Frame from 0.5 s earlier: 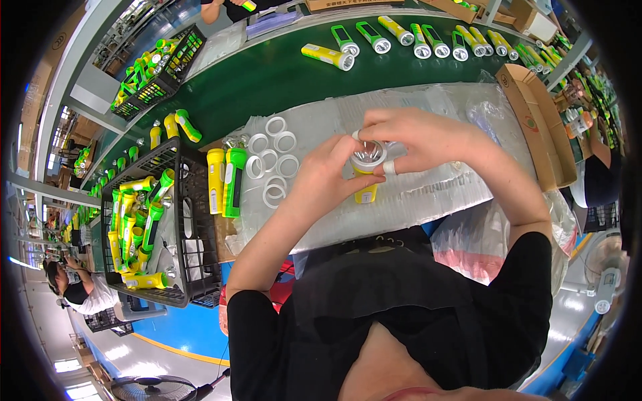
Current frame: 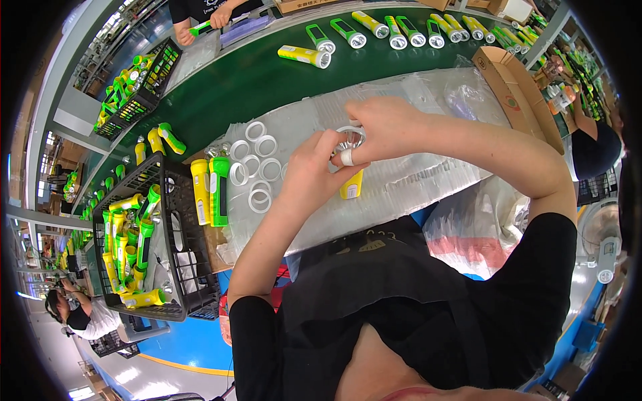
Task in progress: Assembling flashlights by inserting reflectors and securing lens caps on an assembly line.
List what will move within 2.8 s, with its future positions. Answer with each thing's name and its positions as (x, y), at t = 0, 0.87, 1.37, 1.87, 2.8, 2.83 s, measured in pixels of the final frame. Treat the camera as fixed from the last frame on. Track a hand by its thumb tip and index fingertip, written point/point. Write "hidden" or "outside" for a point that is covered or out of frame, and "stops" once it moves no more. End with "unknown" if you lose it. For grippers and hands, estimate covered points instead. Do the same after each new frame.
yellow flashlight with green trim: (351, 175) (345, 168) (434, 118) (517, 99) (504, 84) (504, 84)
white lens cap ring: (348, 140) (338, 141) (387, 91) hidden hidden hidden
green flashlight with solar panel: (219, 191) (219, 191) (219, 191) (216, 186) (334, 217) (336, 216)
silver reflector: (214, 151) (214, 151) (214, 151) (214, 151) (309, 167) (314, 169)
left hand: (362, 163)/(348, 141) (349, 157)/(326, 141) (338, 125)/(327, 89) (227, 193)/(204, 175) (292, 141)/(337, 137) (294, 146)/(333, 141)
right hand: (351, 157)/(360, 123) (338, 188)/(338, 150) (399, 139)/(387, 143) (531, 89)/(536, 87) (324, 205)/(305, 202) (324, 205)/(306, 202)

